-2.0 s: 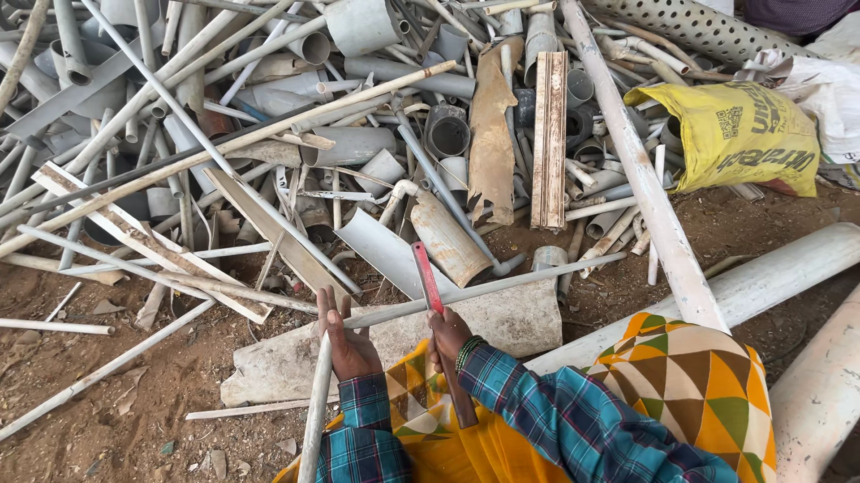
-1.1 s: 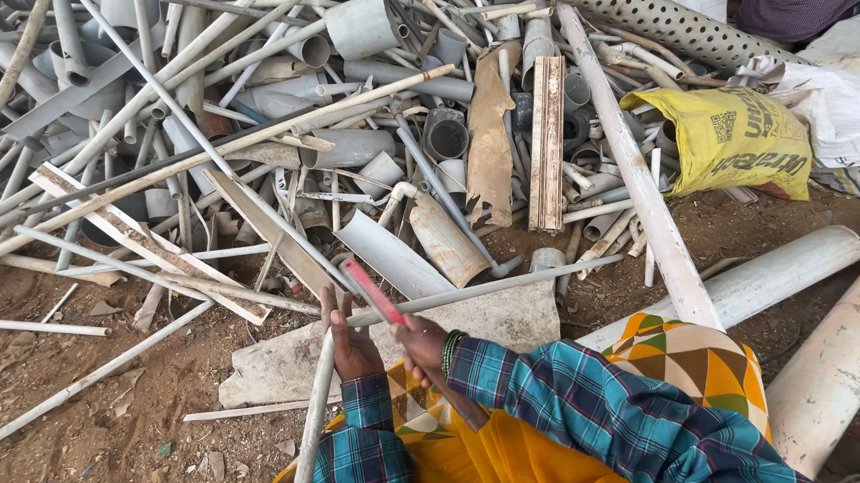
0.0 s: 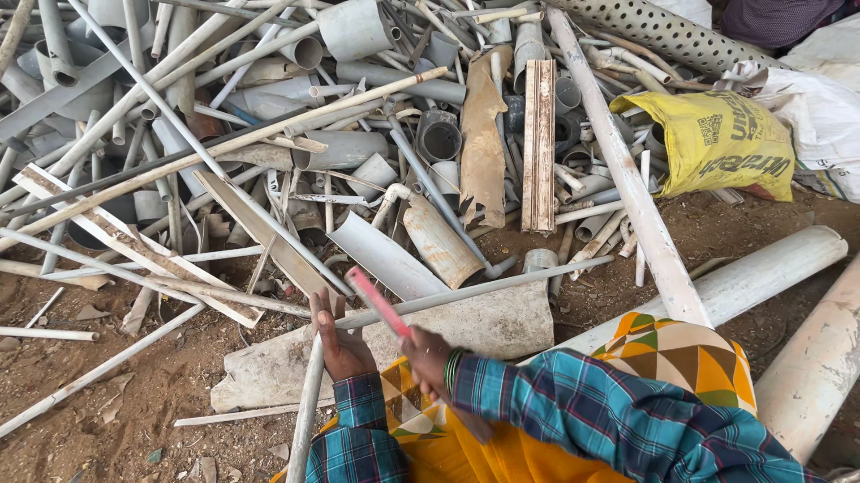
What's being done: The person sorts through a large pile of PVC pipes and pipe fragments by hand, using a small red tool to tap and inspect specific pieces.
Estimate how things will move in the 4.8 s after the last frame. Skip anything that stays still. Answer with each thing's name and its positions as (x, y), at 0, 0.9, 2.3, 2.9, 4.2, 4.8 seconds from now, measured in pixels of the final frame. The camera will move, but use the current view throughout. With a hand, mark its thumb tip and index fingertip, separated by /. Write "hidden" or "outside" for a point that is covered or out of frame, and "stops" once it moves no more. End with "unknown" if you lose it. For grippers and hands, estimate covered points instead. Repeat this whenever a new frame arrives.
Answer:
long bent grey PVC pipe: (355, 321) (351, 321) (344, 329) (331, 339) (342, 334) (335, 329)
red blade tool with brown handle: (414, 349) (457, 319) (445, 321) (455, 319) (446, 331) (519, 316)
left hand: (321, 318)/(313, 295) (315, 317)/(315, 289) (307, 323)/(301, 309) (292, 321)/(288, 316) (308, 325)/(312, 318) (301, 321)/(298, 302)
right hand: (404, 340)/(407, 340) (450, 312)/(454, 308) (444, 325)/(448, 323) (451, 326)/(452, 314) (441, 330)/(447, 329) (515, 303)/(512, 306)

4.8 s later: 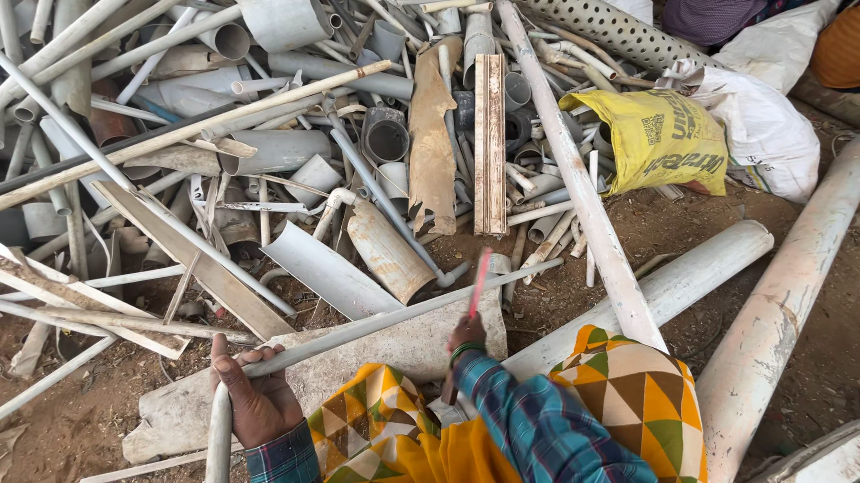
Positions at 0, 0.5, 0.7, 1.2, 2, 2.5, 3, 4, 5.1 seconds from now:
long bent grey PVC pipe: (263, 366) (266, 378) (302, 361) (281, 378) (299, 388) (309, 389) (274, 409) (242, 422) (248, 418)
red blade tool with brown handle: (469, 322) (390, 354) (455, 325) (502, 295) (488, 258) (497, 235) (434, 284) (442, 302) (416, 313)
left hand: (219, 364)/(217, 337) (222, 376)/(222, 348) (261, 357)/(262, 330) (219, 387)/(236, 360) (243, 397)/(262, 386) (265, 392)/(283, 370) (211, 427)/(214, 397) (172, 435)/(168, 420) (181, 436)/(177, 419)
right hand: (465, 309)/(462, 311) (383, 357)/(390, 356) (445, 322)/(448, 316) (494, 274)/(492, 272) (467, 250)/(471, 259) (481, 232)/(488, 238) (429, 285)/(430, 283) (434, 304)/(436, 304) (411, 314)/(416, 319)

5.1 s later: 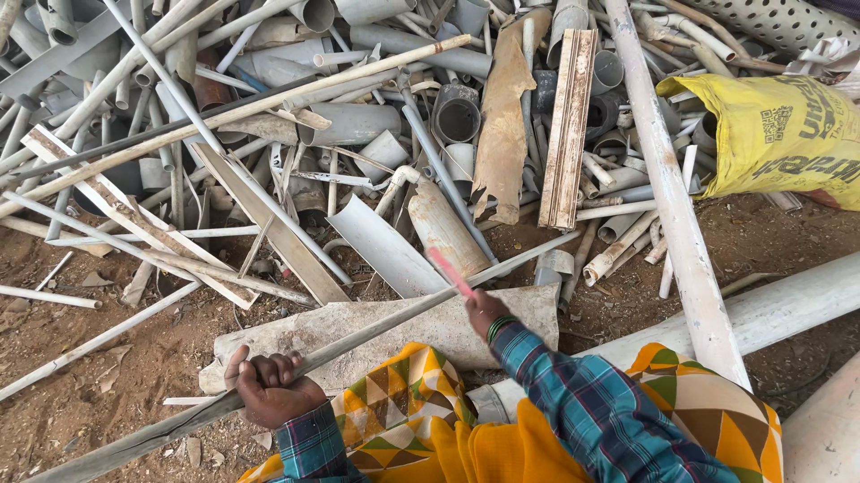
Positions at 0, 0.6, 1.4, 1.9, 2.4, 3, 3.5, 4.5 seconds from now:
long bent grey PVC pipe: (298, 366) (302, 362) (258, 375) (258, 378) (267, 377) (267, 380) (286, 370) (290, 376)
red blade tool with brown handle: (473, 298) (447, 307) (492, 285) (512, 282) (422, 312) (476, 308) (434, 321) (399, 355)
left hand: (242, 370)/(241, 355) (246, 364)/(244, 351) (191, 374)/(192, 364) (196, 378)/(194, 366) (212, 380)/(204, 370) (220, 375)/(205, 368) (241, 366)/(231, 355) (242, 368)/(238, 361)
right hand: (467, 298)/(472, 304) (444, 309)/(445, 308) (489, 287)/(493, 290) (506, 280)/(509, 284) (420, 314)/(423, 312) (469, 310)/(475, 307) (429, 324)/(431, 321) (399, 356)/(405, 351)

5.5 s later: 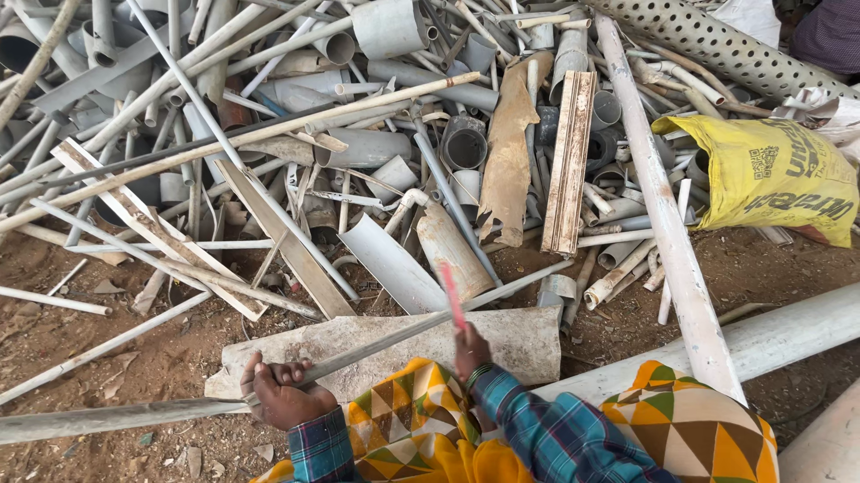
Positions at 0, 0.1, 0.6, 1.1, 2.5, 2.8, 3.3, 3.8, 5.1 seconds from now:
red blade tool with brown handle: (461, 329) (420, 344) (429, 335) (448, 332) (453, 321) (427, 336) (453, 329) (471, 326) (416, 356)
left hand: (257, 370)/(255, 362) (257, 370)/(252, 360) (252, 371)/(248, 362) (258, 364)/(254, 356) (248, 365)/(253, 354) (250, 365)/(253, 354) (251, 366)/(253, 355) (252, 366)/(260, 357) (260, 362)/(272, 350)
right hand: (458, 326)/(457, 328) (415, 346)/(418, 343) (426, 342)/(430, 343) (435, 328)/(440, 330) (450, 322)/(452, 318) (423, 341)/(424, 344) (446, 326)/(447, 325) (460, 322)/(465, 322) (410, 358)/(410, 354)

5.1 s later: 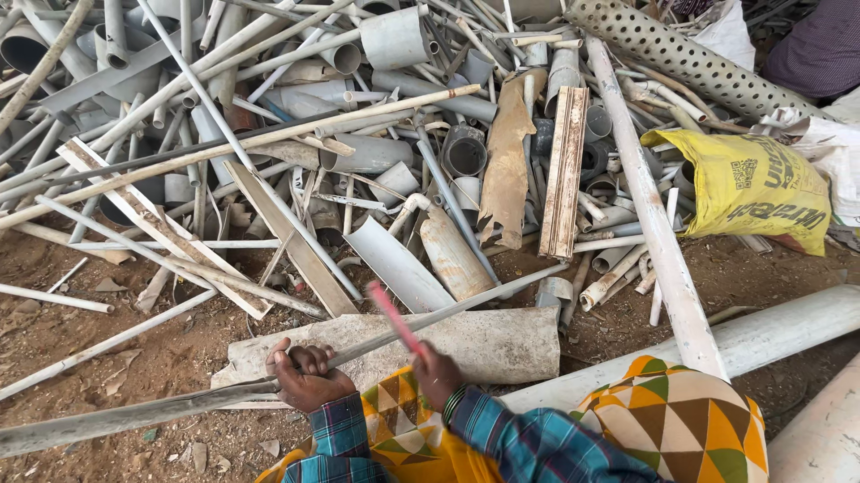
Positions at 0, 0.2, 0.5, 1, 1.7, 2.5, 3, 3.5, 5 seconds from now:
red blade tool with brown handle: (421, 353) (429, 347) (439, 346) (453, 343) (386, 378) (463, 334) (461, 331) (458, 332) (420, 346)
left hand: (274, 357)/(286, 345) (278, 356)/(288, 346) (283, 357)/(291, 345) (287, 359)/(296, 347) (291, 354)/(299, 344) (287, 357)/(294, 351) (286, 357)/(292, 350) (285, 357)/(290, 349) (287, 362)/(308, 344)
right hand: (414, 354)/(414, 351) (424, 354)/(428, 353) (424, 342)/(431, 342) (444, 341)/(442, 344) (379, 384)/(387, 381) (448, 328)/(449, 330) (456, 330)/(452, 332) (451, 329)/(455, 328) (419, 346)/(423, 343)

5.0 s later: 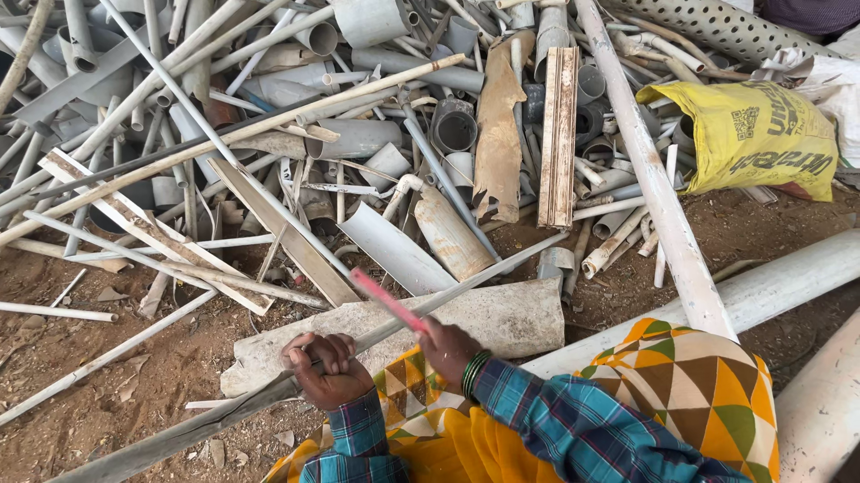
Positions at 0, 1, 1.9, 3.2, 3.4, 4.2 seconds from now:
red blade tool with brown handle: (425, 330) (420, 346) (441, 324) (419, 339) (468, 298) (444, 313)
right hand: (424, 331)/(428, 327) (419, 343)/(426, 343) (436, 324)/(438, 326) (417, 337)/(422, 335) (458, 301)/(462, 300) (440, 316)/(441, 313)

